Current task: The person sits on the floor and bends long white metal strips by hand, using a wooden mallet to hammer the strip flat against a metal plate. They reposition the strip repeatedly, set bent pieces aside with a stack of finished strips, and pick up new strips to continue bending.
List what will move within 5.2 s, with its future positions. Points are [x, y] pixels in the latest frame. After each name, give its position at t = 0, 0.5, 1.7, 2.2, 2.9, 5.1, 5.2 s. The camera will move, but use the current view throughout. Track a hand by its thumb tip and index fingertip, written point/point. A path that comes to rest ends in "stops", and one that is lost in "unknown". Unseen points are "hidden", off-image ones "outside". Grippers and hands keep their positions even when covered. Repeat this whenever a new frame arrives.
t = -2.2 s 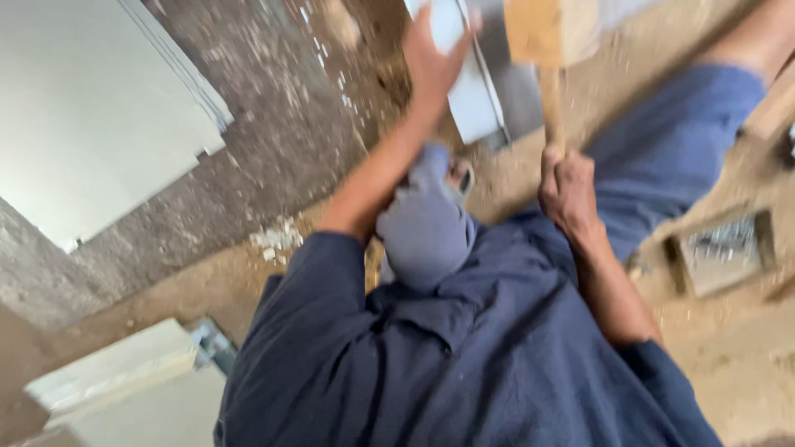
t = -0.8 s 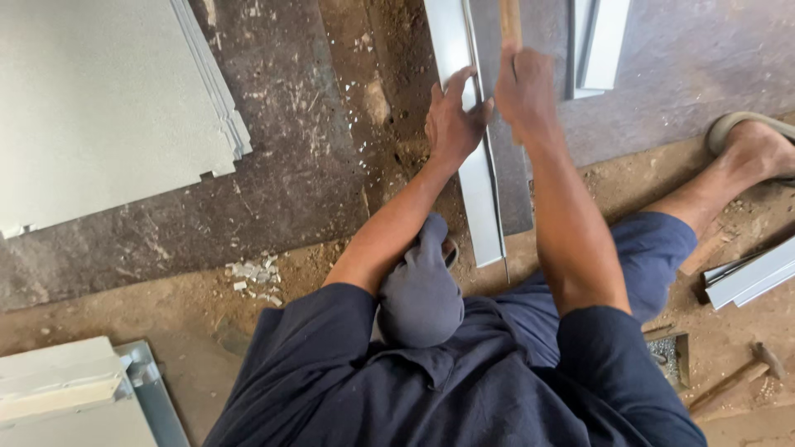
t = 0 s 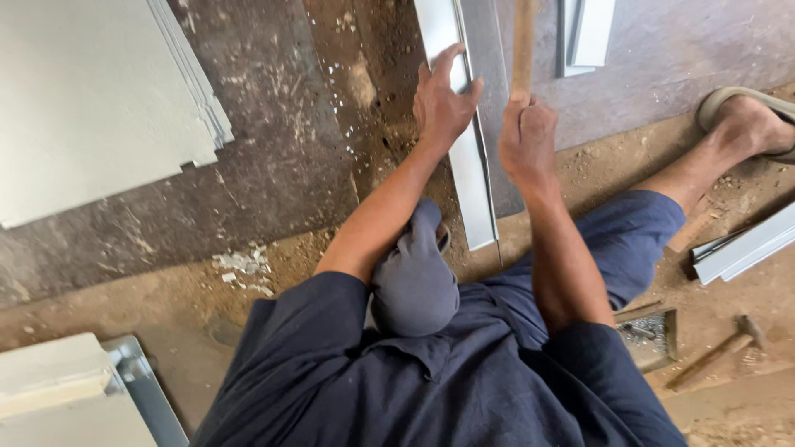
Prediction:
long white metal strip: [447, 62] [445, 44] [445, 31] [447, 39] [444, 81] [455, 129] [459, 130]
wooden mallet: [524, 31] outside outside outside [535, 90] [514, 193] [520, 189]
left hand: [478, 82]/[459, 43] [477, 85]/[461, 44] [484, 74]/[464, 36] [486, 74]/[466, 35] [441, 79]/[420, 54] [440, 70]/[431, 79] [439, 72]/[430, 75]
right hand: [509, 94]/[509, 124] [495, 37]/[495, 78] [503, 26]/[492, 72] [505, 26]/[504, 61] [523, 158]/[516, 178] [514, 251]/[512, 269] [514, 244]/[512, 263]

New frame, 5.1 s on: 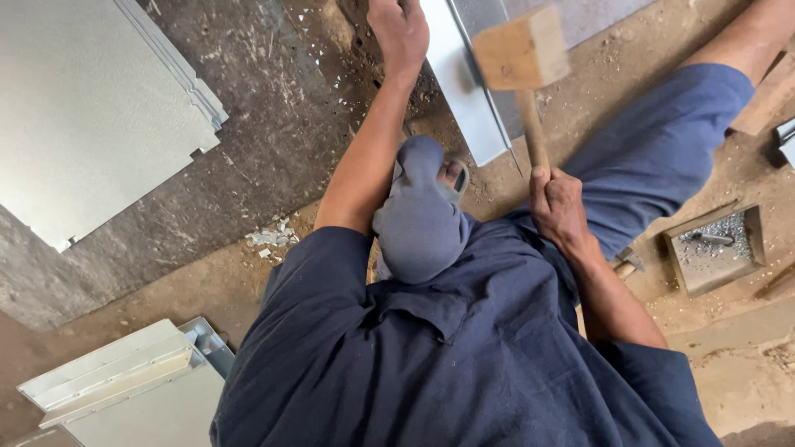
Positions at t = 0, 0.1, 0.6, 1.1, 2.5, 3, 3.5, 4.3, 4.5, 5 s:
long white metal strip: [445, 43] [450, 43] outside outside outside hidden hidden outside outside outside
wooden mallet: [527, 102] [532, 95] outside outside outside outside outside outside outside outside
right hand: [536, 169]/[539, 189] [535, 160]/[537, 183] [504, 52]/[513, 93] outside/[495, 30] [540, 43]/[530, 76] [554, 109]/[548, 135] [527, 50]/[533, 75] outside outside outside

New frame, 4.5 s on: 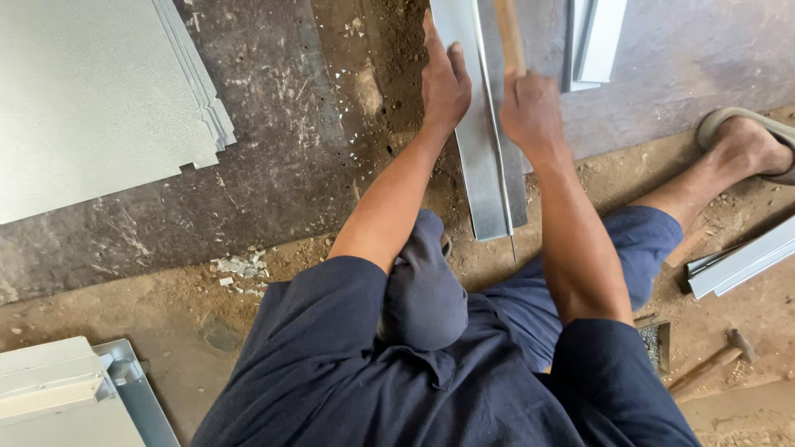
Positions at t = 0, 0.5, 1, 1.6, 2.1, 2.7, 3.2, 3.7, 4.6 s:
long white metal strip: [468, 50] [469, 68] [469, 107] [469, 145] [468, 146] [468, 139] [469, 164] [468, 173] [427, 46]
wooden mallet: [507, 22] [518, 43] [545, 172] [558, 203] [543, 207] [536, 172] [541, 221] [543, 235] [604, 236]
right hand: [509, 76]/[513, 104] [515, 86]/[515, 117] [528, 216]/[529, 241] [521, 232]/[514, 256] [520, 230]/[519, 236] [512, 176]/[510, 188] [516, 229]/[516, 242] [509, 257]/[512, 269] [515, 227]/[517, 238]

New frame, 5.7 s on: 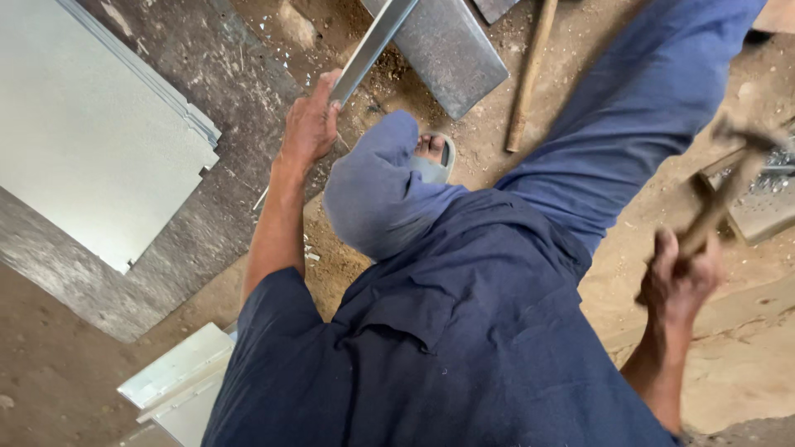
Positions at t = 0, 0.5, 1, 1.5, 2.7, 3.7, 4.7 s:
long white metal strip: [369, 50] [358, 62] [358, 59] [355, 52] [350, 44] [354, 34] outside
small metal hammer with light wooden handle: [714, 205] [478, 78] [454, 50] [458, 41] [440, 29] [455, 26] [487, 35]
left hand: [338, 102]/[339, 69] [320, 121]/[318, 91] [321, 123]/[317, 91] [318, 121]/[317, 90] [313, 117]/[308, 85] [320, 101]/[314, 61] [348, 6]/outside
right hand: [665, 234]/[657, 246] [496, 113]/[511, 125] [474, 95]/[497, 101] [469, 95]/[488, 102] [475, 83]/[481, 86] [471, 74]/[490, 89] [503, 79]/[516, 91]

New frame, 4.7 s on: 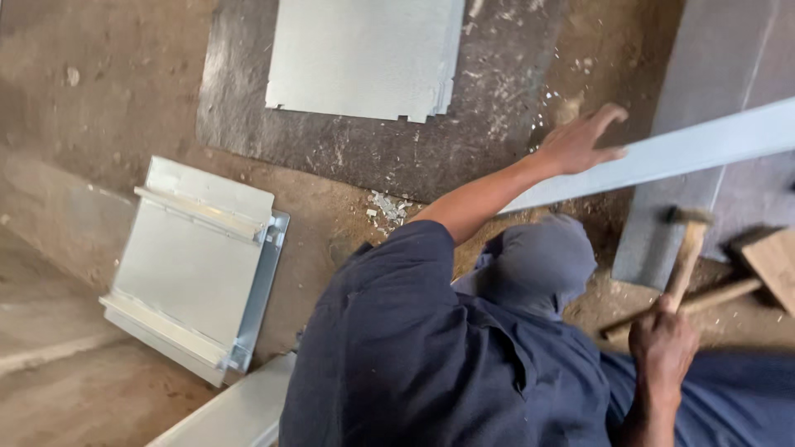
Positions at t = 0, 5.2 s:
small metal hammer with light wooden handle: [682, 267] [698, 258]
left hand: [631, 160]/[627, 113] [626, 182]/[621, 183]
right hand: [658, 302]/[653, 317] [672, 287]/[669, 302]

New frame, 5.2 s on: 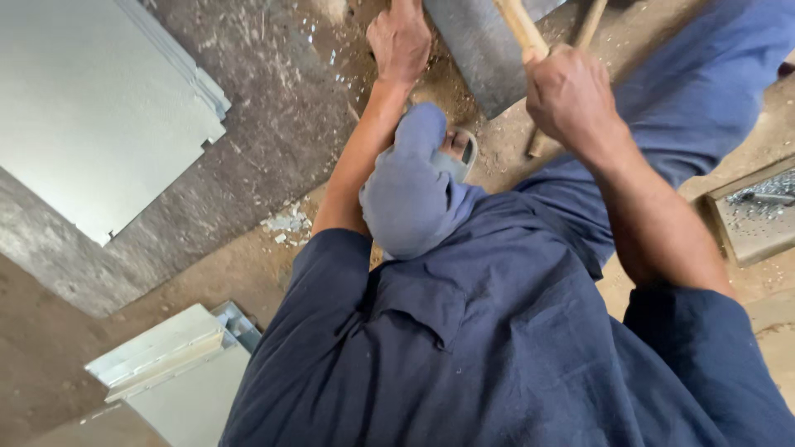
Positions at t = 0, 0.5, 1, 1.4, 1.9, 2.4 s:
long white metal strip: hidden hidden hidden [378, 37] outside outside
small metal hammer with light wooden handle: [519, 25] [490, 45] [483, 41] [725, 195] [636, 261] [636, 261]
left hand: outside/[413, 3] [416, 0]/[417, 9] outside [351, 89]/[319, 62] [364, 56]/[337, 9] outside
right hand: [525, 69]/[535, 80] [506, 86]/[517, 95] [500, 84]/[513, 96] [666, 212]/[656, 238] [687, 200]/[680, 203] [472, 30]/outside

